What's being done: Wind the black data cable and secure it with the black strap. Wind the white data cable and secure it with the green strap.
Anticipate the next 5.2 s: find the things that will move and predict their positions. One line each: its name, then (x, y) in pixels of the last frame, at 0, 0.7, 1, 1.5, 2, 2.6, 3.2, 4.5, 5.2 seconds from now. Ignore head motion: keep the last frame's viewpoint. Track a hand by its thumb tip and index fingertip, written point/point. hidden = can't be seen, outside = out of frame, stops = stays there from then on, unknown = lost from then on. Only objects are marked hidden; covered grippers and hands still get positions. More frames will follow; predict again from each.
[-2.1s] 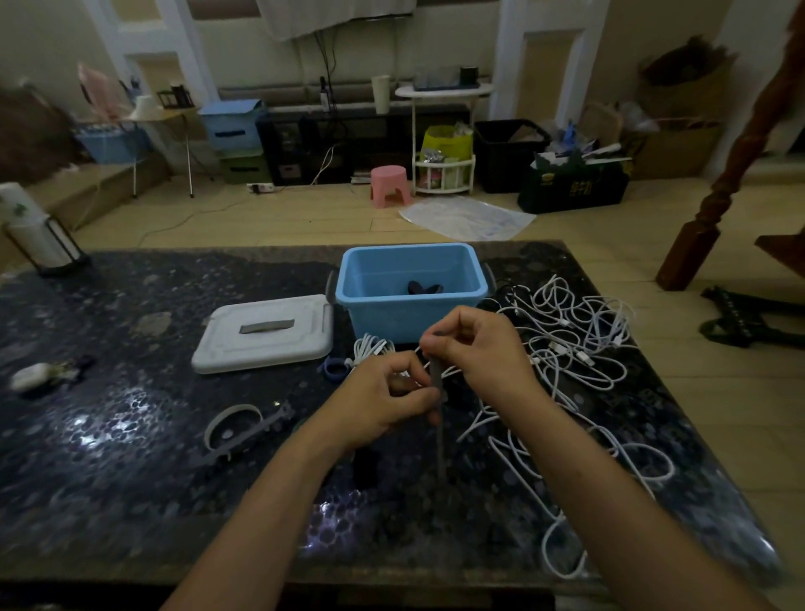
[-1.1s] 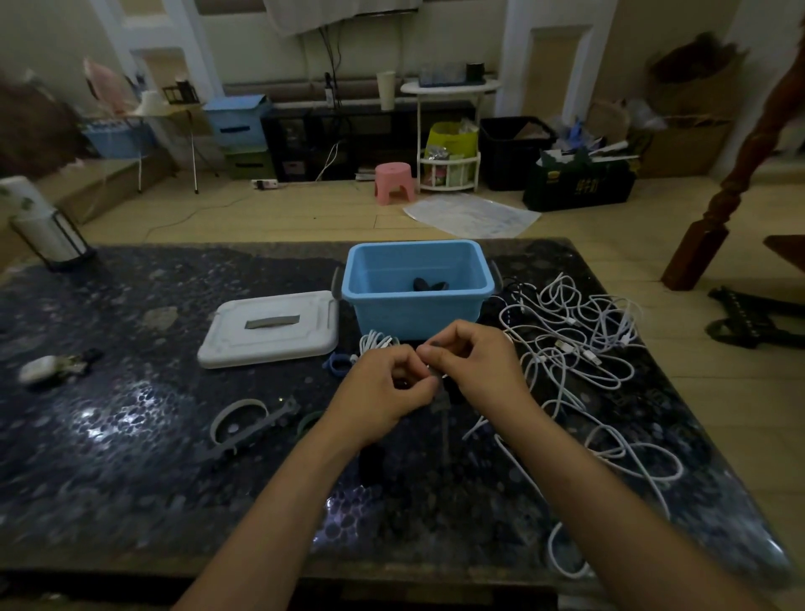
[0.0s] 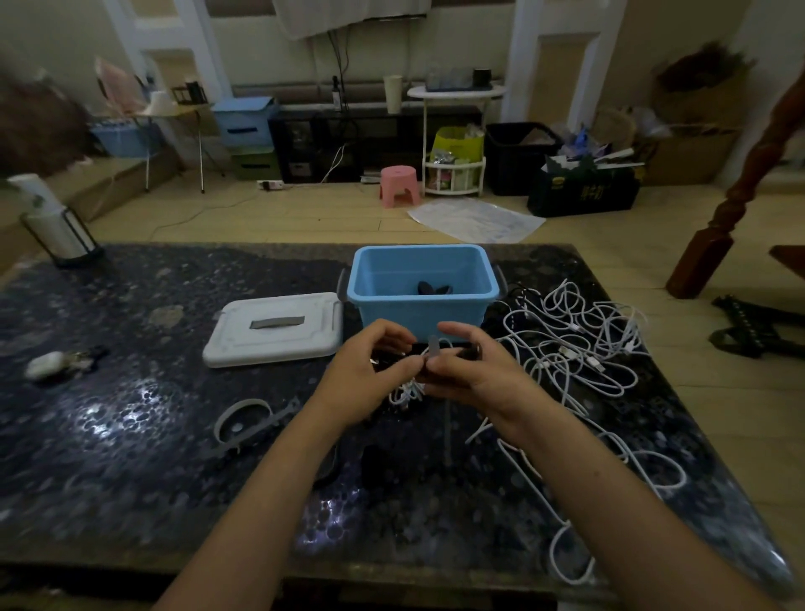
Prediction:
black data cable: (425, 357) (407, 361) (413, 358) (418, 369) (409, 392) (396, 401) (379, 378) (367, 439) (367, 439)
dark gray strap: (433, 346) (424, 355) (426, 348) (415, 354) (397, 380) (393, 391) (367, 377) (372, 423) (372, 423)
white data cable: (575, 363) (575, 363) (575, 363) (575, 363) (575, 363) (575, 363) (575, 363) (534, 374) (515, 320)
left hand: (419, 359)/(414, 343) (417, 375)/(421, 350) (416, 363)/(416, 350) (405, 375)/(409, 371) (406, 412)/(397, 399) (381, 419)/(383, 398) (366, 401)/(357, 387) (389, 398)/(402, 396) (380, 376)/(395, 366)
right hand: (425, 364)/(434, 328) (424, 360)/(425, 348) (422, 357)/(428, 339) (415, 366)/(420, 344) (399, 393)/(403, 368) (397, 421)/(398, 383) (406, 382)/(404, 365) (532, 367)/(542, 366) (512, 323)/(506, 317)

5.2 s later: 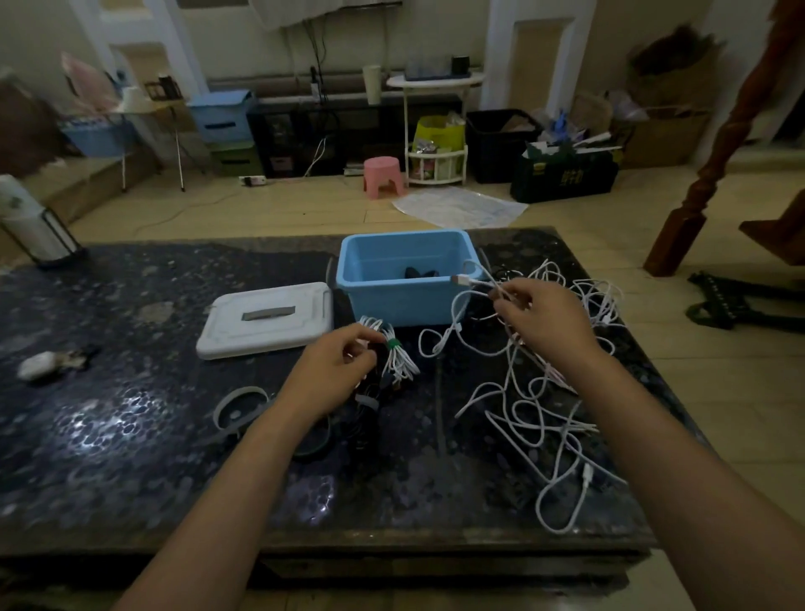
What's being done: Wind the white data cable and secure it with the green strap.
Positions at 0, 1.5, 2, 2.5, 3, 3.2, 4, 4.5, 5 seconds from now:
white data cable: (499, 297) (425, 303) (352, 271) (306, 308) (313, 309) (369, 335) (357, 297) (369, 303) (330, 278)
left hand: (373, 354)/(387, 344) (408, 335)/(423, 331) (341, 311)/(352, 293) (294, 277)/(338, 317) (312, 283)/(347, 323) (359, 310)/(385, 349) (343, 288)/(342, 333) (380, 301)/(404, 315) (326, 277)/(363, 304)
right hand: (496, 299)/(490, 294) (396, 312)/(400, 286) (384, 310)/(385, 327) (352, 343)/(368, 355) (418, 335)/(439, 345) (415, 320)/(434, 334) (438, 301)/(435, 326) (368, 331)/(372, 358) (352, 378)/(366, 392)

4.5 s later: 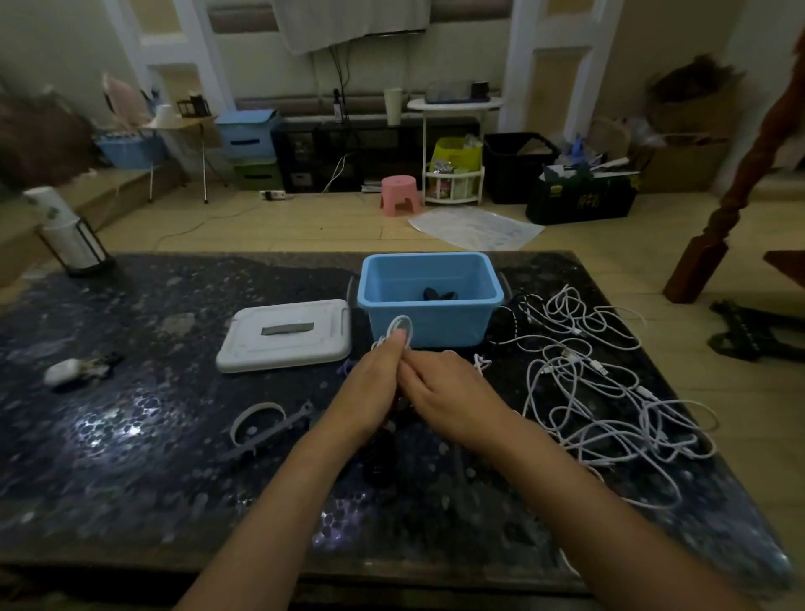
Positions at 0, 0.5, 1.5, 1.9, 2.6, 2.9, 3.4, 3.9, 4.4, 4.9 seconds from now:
white data cable: (399, 330) (360, 304) (406, 350) (389, 337) (397, 329) (333, 310) (375, 317) (386, 342) (412, 347) (381, 329)
left hand: (405, 325)/(428, 339) (353, 300)/(388, 328) (398, 323)/(425, 371) (380, 315)/(380, 363) (400, 320)/(419, 380) (322, 296)/(354, 332) (355, 297)/(392, 336) (377, 317)/(399, 365) (406, 329)/(420, 381) (385, 325)/(382, 359)
right hand: (393, 355)/(395, 383) (374, 402)/(387, 416) (443, 334)/(456, 357) (461, 325)/(491, 350) (386, 352)/(385, 365) (399, 354)/(409, 378) (379, 398)/(418, 412) (434, 335)/(453, 358) (436, 322)/(447, 344) (452, 323)/(462, 352)

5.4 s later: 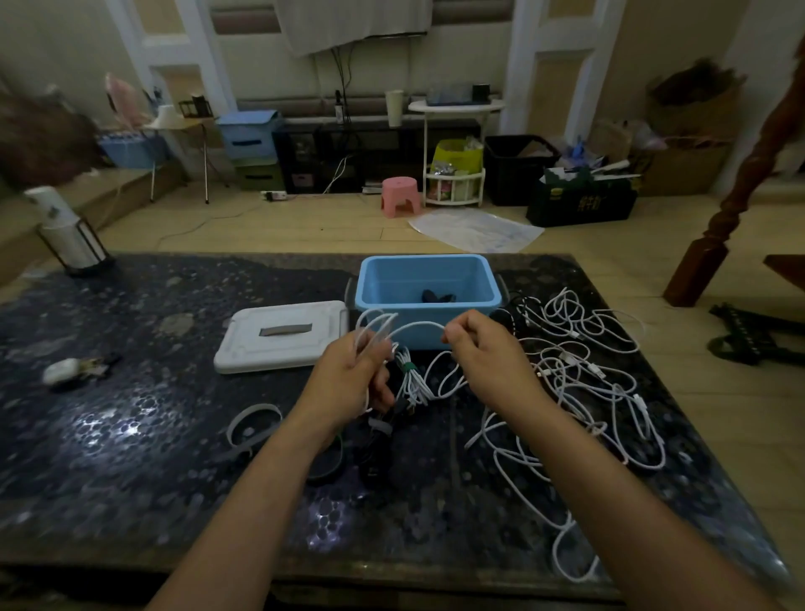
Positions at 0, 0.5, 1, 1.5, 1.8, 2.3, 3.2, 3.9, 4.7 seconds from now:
white data cable: (375, 333) (359, 325) (398, 347) (343, 310) (357, 313) (380, 337) (369, 334) (390, 340) (366, 336)
left hand: (385, 339)/(387, 360) (366, 323)/(359, 356) (407, 334)/(396, 383) (340, 296)/(365, 336) (351, 301)/(381, 331) (373, 318)/(388, 367) (370, 326)/(384, 376) (416, 328)/(416, 349) (368, 307)/(389, 357)
right hand: (449, 324)/(447, 342) (439, 340)/(436, 371) (405, 367)/(405, 382) (380, 394)/(382, 421) (372, 408)/(396, 441) (444, 349)/(456, 374) (465, 332)/(468, 363) (395, 365)/(389, 377) (379, 405)/(392, 423)

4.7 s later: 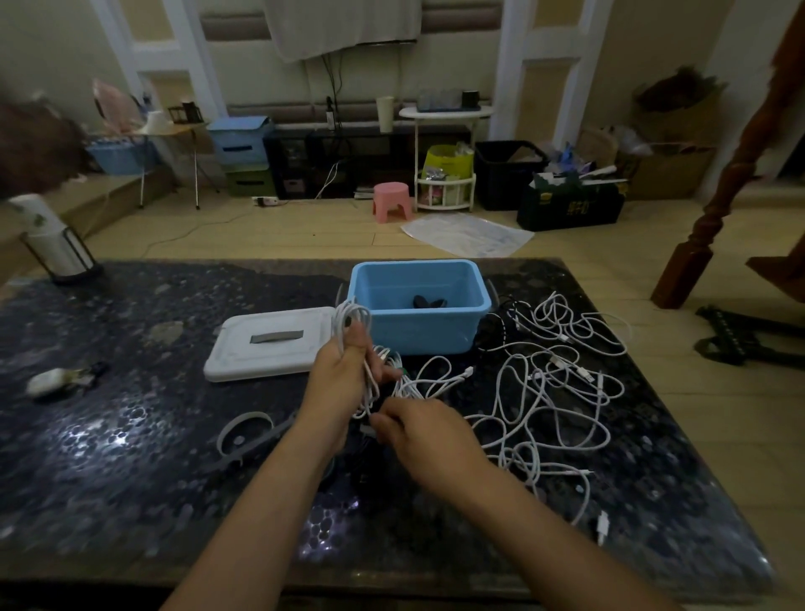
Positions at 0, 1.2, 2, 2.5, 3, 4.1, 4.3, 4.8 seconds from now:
white data cable: (356, 343) (404, 369) (374, 362) (384, 345) (332, 337) (375, 354) (364, 360) (381, 375)
left hand: (357, 314)/(380, 363) (421, 360)/(409, 407) (398, 332)/(394, 380) (386, 333)/(403, 396) (328, 308)/(360, 351) (384, 347)/(395, 372) (374, 335)/(383, 361) (413, 380)/(407, 371)
right hand: (370, 411)/(383, 430) (421, 373)/(458, 380) (398, 352)/(403, 372) (386, 372)/(391, 379) (371, 398)/(381, 405) (422, 354)/(438, 365) (419, 357)/(434, 363) (408, 363)/(425, 364)

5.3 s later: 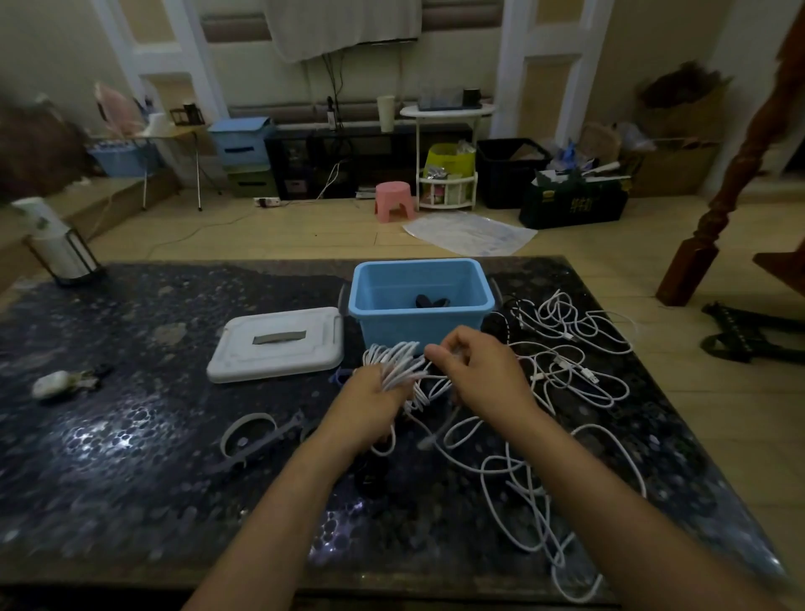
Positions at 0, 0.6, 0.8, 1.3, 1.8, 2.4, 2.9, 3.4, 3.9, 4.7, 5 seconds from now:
white data cable: (398, 374) (382, 358) (389, 361) (392, 366) (385, 365) (415, 406) (412, 395) (398, 397) (367, 390) (235, 396) (236, 400)
green strap: (309, 431) (309, 431) (309, 431) (309, 431) (309, 431) (309, 431) (309, 431) hidden hidden (311, 458) (305, 437)
left hand: (411, 375)/(418, 391) (402, 348)/(403, 361) (406, 354)/(404, 364) (404, 365)/(400, 378) (404, 347)/(408, 377) (448, 441)/(457, 403) (432, 399)/(431, 419) (418, 406)/(408, 423) (380, 406)/(382, 412) (242, 396)/(233, 426) (244, 401)/(236, 429)
right hand: (427, 345)/(444, 360) (419, 345)/(419, 372) (415, 349)/(419, 384) (417, 358)/(423, 388) (424, 330)/(412, 362) (396, 354)/(428, 380) (407, 348)/(425, 378) (396, 352)/(415, 380) (358, 356)/(379, 386) (307, 424)/(306, 411) (311, 427)/(311, 422)

